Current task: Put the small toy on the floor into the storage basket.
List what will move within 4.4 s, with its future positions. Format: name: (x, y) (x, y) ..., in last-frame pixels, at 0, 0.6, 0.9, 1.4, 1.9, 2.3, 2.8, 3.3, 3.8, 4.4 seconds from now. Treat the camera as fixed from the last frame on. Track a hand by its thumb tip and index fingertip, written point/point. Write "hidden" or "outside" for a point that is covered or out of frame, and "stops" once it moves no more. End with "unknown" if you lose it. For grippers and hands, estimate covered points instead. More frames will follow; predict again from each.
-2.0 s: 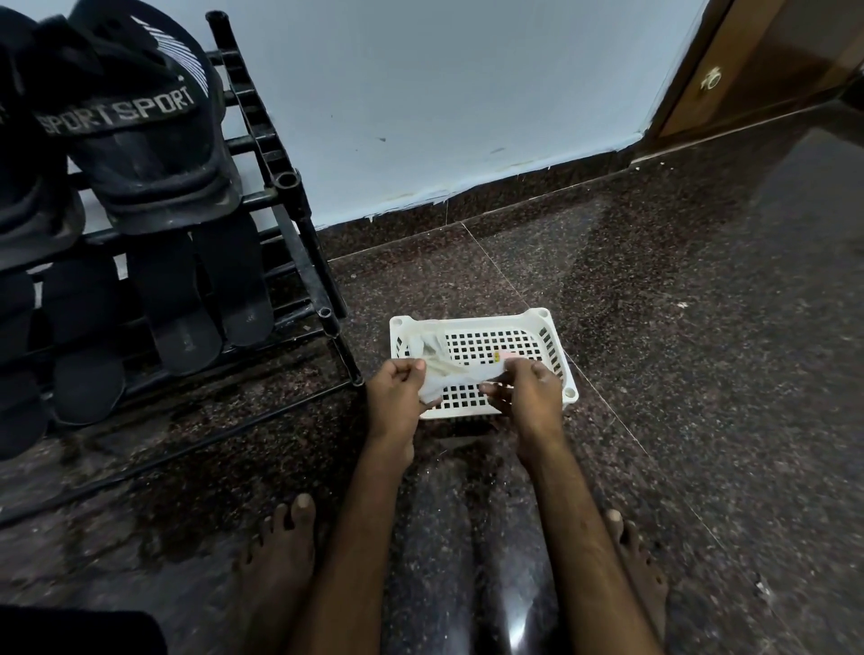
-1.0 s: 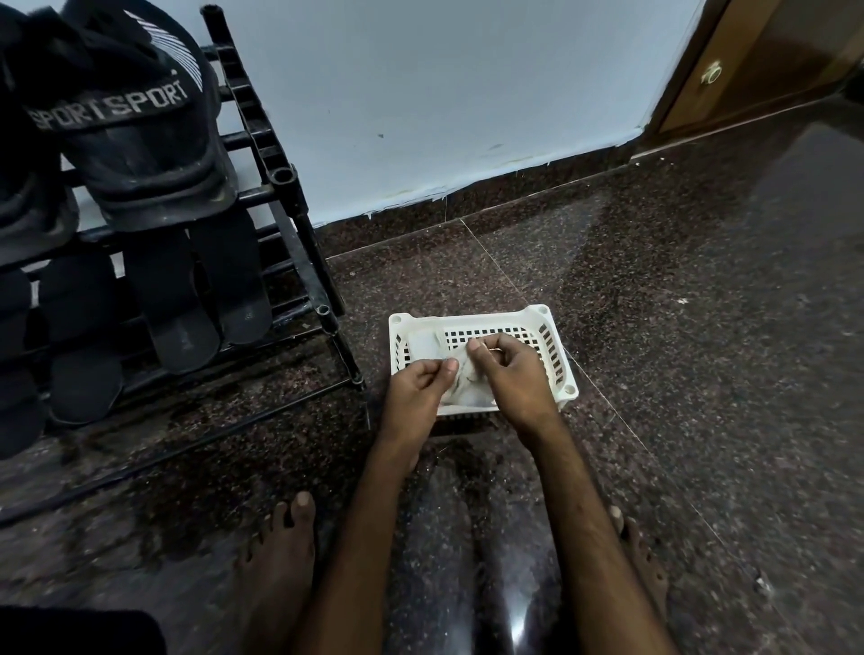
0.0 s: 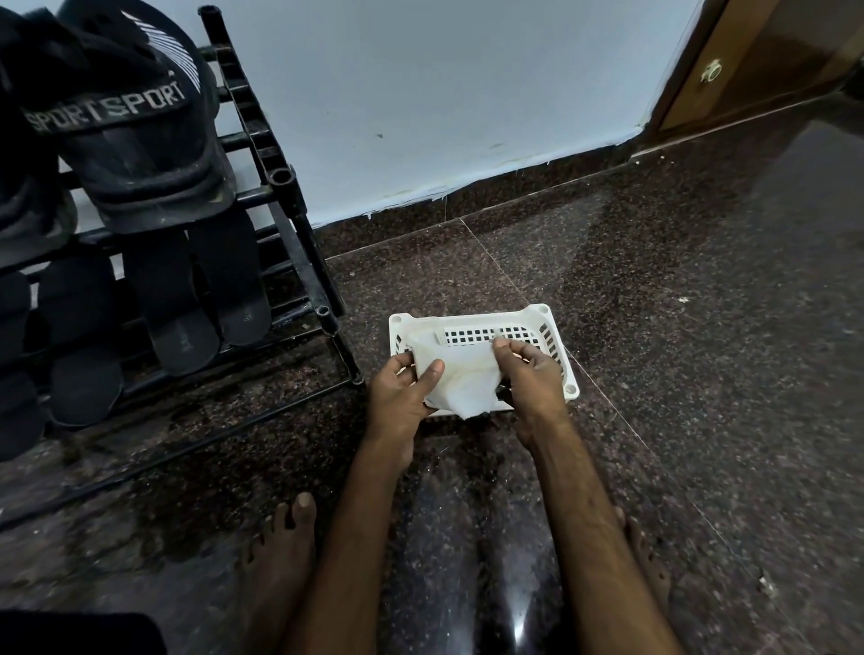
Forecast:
thin white cloth: (462, 377) (451, 372) (452, 369) (446, 368) (445, 419) (460, 427) (457, 380) (468, 402) (450, 390) (461, 368)
left hand: (438, 362)/(428, 353) (422, 351)/(439, 344) (442, 353)/(446, 341) (409, 328)/(411, 328) (467, 396)/(467, 372) (475, 423)/(465, 426) (459, 376)/(465, 358) (475, 400)/(470, 394) (444, 370)/(446, 377) (448, 365)/(447, 351)
right hand: (494, 339)/(491, 346) (524, 333)/(528, 331) (458, 357)/(469, 354) (457, 362)/(457, 367) (449, 395)/(460, 379) (455, 399)/(462, 384) (493, 351)/(463, 408) (459, 359)/(483, 373) (463, 359)/(462, 372) (471, 376)/(466, 357)

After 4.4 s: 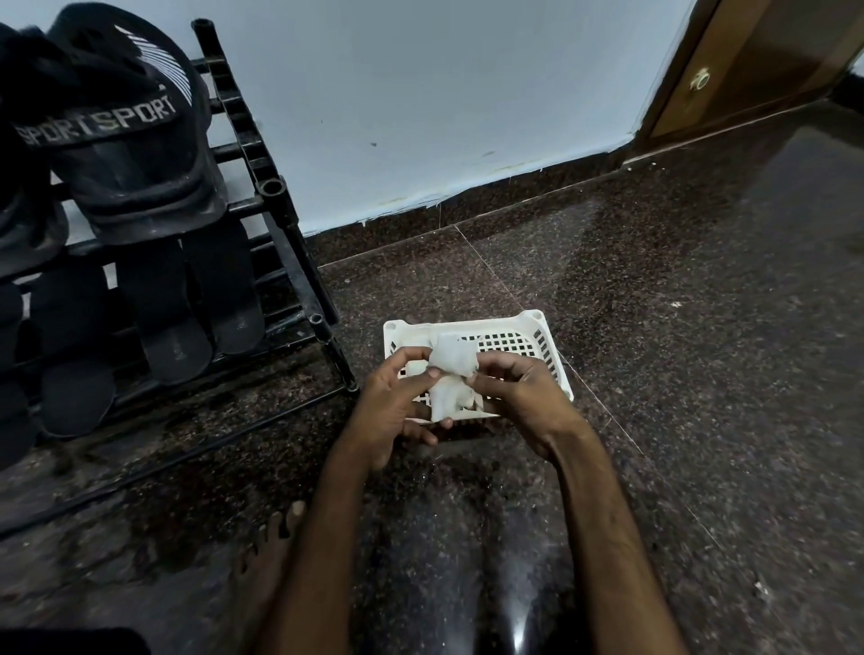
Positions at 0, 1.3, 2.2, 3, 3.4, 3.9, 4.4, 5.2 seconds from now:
thin white cloth: (454, 375) (433, 367) (423, 341) (412, 339) (419, 340) (420, 342) (418, 341) (413, 349)
left hand: (441, 372)/(440, 358) (416, 358)/(403, 347) (416, 334)/(410, 344) (417, 352)/(411, 343) (417, 354)/(411, 337) (427, 354)/(406, 337) (416, 349)/(406, 340) (417, 350)/(408, 333)
right hand: (464, 383)/(459, 364) (444, 363)/(455, 356) (426, 330)/(432, 318) (415, 340)/(413, 318) (425, 357)/(421, 353) (425, 338)/(429, 328) (418, 348)/(427, 337) (425, 351)/(421, 335)

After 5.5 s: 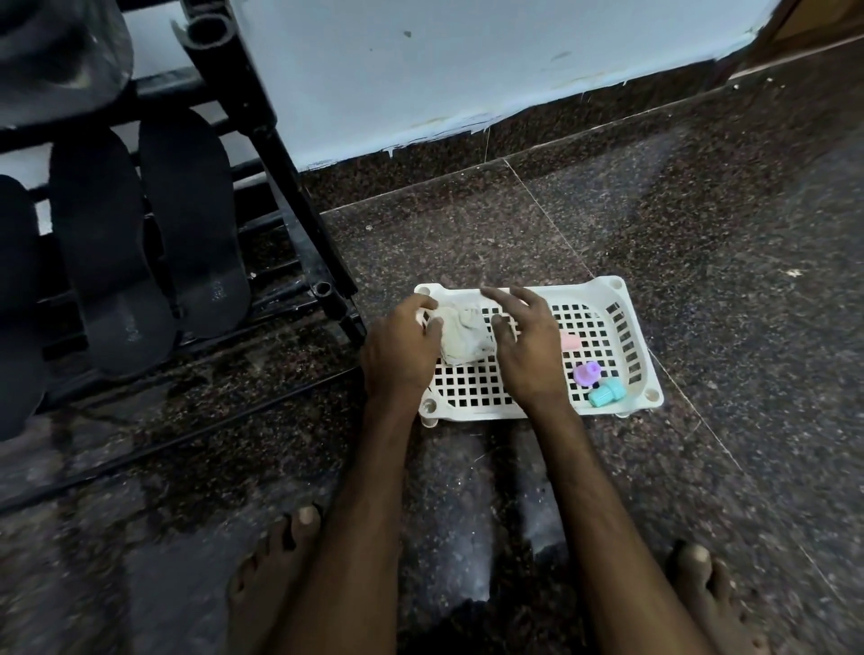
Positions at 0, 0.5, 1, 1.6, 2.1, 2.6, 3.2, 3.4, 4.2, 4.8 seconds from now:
small pink toy: (570, 342) (570, 342) (576, 344) (549, 335) (533, 315) (495, 307) (491, 327) stops
small purple toy: (587, 373) (587, 373) (594, 368) (602, 362) (563, 329) (514, 308) (542, 323) (525, 308) (497, 303) (495, 301)
small teal toy: (606, 392) (606, 392) (595, 386) (581, 378) hidden hidden hidden hidden hidden hidden
left hand: (439, 317)/(433, 301) (457, 330)/(452, 310) (563, 360)/(567, 330) (550, 337)/(539, 334) (529, 351)/(525, 334) (496, 328)/(499, 339) (482, 323)/(478, 329) (482, 326)/(474, 313) (489, 321)/(477, 315) (490, 326)/(478, 317)
right hand: (496, 317)/(486, 287) (529, 359)/(523, 329) (580, 378)/(576, 361) (574, 338)/(576, 340) (530, 313)/(536, 308) (489, 309)/(492, 302) (518, 329)/(535, 302) (519, 313)/(526, 300) (497, 302)/(507, 298) (510, 336)/(521, 315)

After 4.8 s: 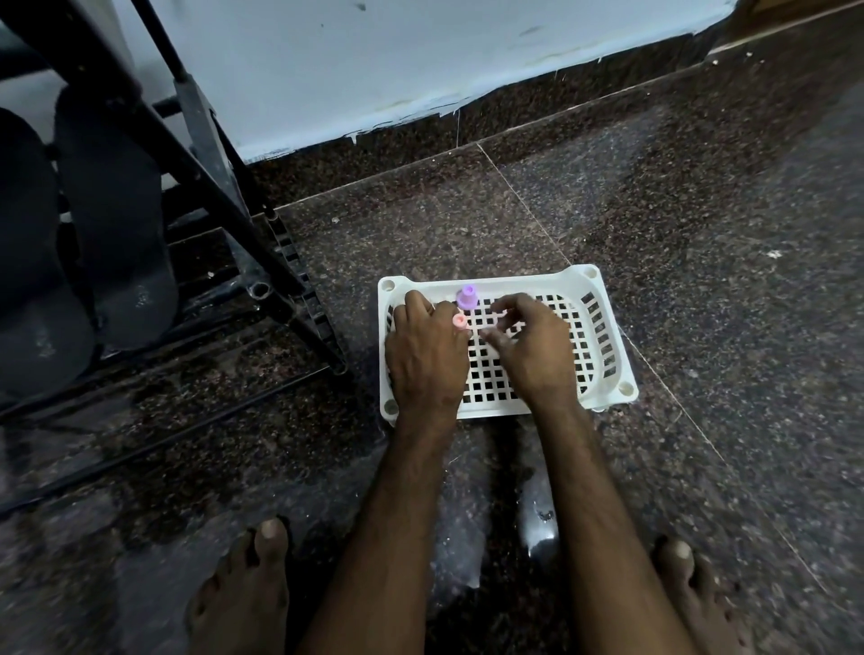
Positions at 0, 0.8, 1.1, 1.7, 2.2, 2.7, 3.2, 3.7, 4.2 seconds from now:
small teal toy: hidden hidden hidden hidden (511, 325) (532, 314) (505, 314) (483, 310) (482, 309)
left hand: (461, 322)/(448, 312) (442, 362)/(420, 332) (446, 359)/(424, 344) (447, 355)/(424, 347) (446, 358)/(422, 345) (461, 362)/(413, 317) (466, 361)/(412, 315) stops
right hand: (483, 331)/(494, 309) (455, 326)/(472, 309) (460, 324)/(472, 308) (473, 317)/(500, 304) (487, 325)/(508, 304) (503, 287)/(530, 310) (492, 321)/(498, 308) (478, 320)/(490, 300) (464, 328)/(490, 290)

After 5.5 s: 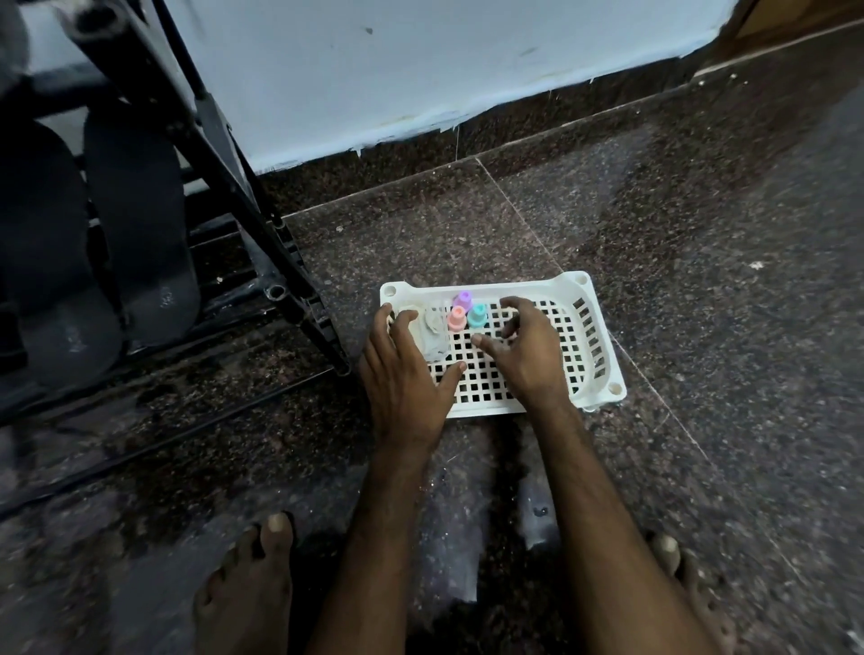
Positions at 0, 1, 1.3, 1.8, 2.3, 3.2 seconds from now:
white plastic basket: (497, 346) (497, 346) (497, 346) (497, 346) (497, 346) (362, 181)
left hand: (460, 367)/(407, 320) (463, 486)/(458, 418) (462, 465)/(449, 404) (453, 376)/(421, 340) (426, 317)/(393, 300) (407, 261)/(381, 221)
right hand: (472, 337)/(502, 301) (535, 461)/(525, 396) (523, 457)/(520, 379) (456, 358)/(470, 298) (423, 288)/(426, 238) (409, 258)/(424, 209)

